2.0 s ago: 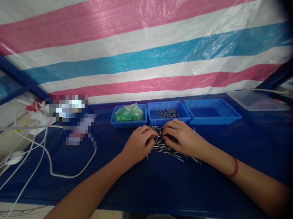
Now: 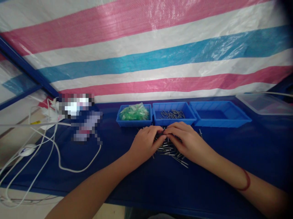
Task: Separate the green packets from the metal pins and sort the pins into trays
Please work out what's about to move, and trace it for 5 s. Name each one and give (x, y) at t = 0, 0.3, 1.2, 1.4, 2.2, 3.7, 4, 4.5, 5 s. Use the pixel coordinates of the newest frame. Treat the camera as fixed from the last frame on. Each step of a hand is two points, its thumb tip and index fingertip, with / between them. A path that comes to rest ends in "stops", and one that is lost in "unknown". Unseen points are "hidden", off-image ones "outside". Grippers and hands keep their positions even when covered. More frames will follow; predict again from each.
metal pin: (163, 133) (164, 132) (175, 114) (176, 112) hidden hidden hidden hidden hidden
metal pin: hidden hidden hidden hidden hidden (166, 135) (166, 135) (165, 133) (177, 115)
left hand: (165, 138)/(163, 133) (165, 137)/(167, 136) (159, 132)/(161, 126) (156, 133)/(160, 130) (162, 139)/(165, 139) (165, 139)/(165, 136) (163, 134)/(163, 132) (164, 135)/(164, 133) (165, 137)/(167, 136)
right hand: (169, 135)/(164, 136) (168, 135)/(165, 132) (181, 119)/(177, 118) (183, 115)/(181, 112) (170, 133)/(168, 133) (170, 137)/(166, 137) (169, 138)/(165, 138) (167, 135)/(165, 134) (180, 118)/(179, 116)

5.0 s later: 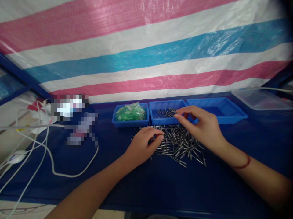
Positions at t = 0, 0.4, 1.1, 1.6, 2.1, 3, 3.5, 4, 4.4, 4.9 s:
metal pin: hidden hidden hidden hidden (169, 133) (165, 138) (163, 133) (168, 124) hidden hidden
left hand: (163, 138)/(165, 136) (164, 142)/(166, 141) (162, 144)/(165, 142) (163, 144)/(164, 143) (175, 199)/(183, 168) (164, 137)/(162, 138) (161, 135)/(163, 135) (163, 139)/(165, 130) (167, 148)/(169, 148) (167, 148)/(169, 149)
right hand: (177, 118)/(176, 115) (177, 124)/(172, 123) (167, 138)/(164, 140) (167, 138)/(166, 139) (172, 135)/(170, 136) (167, 139)/(168, 140) (164, 137)/(164, 137) (173, 126)/(174, 127) (177, 124)/(177, 125) (168, 138)/(166, 139)

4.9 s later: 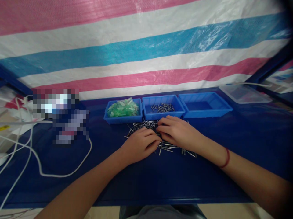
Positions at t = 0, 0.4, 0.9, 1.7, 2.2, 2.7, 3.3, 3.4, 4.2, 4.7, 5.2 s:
left hand: (160, 143)/(161, 143) (160, 143)/(162, 144) (160, 143)/(162, 144) (160, 144)/(162, 143) (157, 134)/(157, 126) (158, 133)/(157, 133) (154, 131)/(152, 132) (153, 130)/(152, 131) (158, 138)/(160, 135) (157, 137)/(160, 135) (155, 135)/(156, 131)
right hand: (161, 133)/(159, 134) (160, 134)/(162, 136) (162, 133)/(162, 136) (163, 130)/(162, 133) (162, 126)/(160, 130) (156, 130)/(158, 131) (159, 130)/(156, 131) (159, 130)/(155, 131) (165, 132)/(166, 135) (163, 130)/(165, 133) (161, 130)/(161, 133)

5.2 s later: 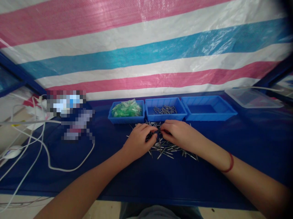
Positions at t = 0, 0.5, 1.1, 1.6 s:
right hand: (163, 131)/(163, 134) (163, 133)/(162, 136) (160, 132)/(157, 133) (159, 131)/(156, 131)

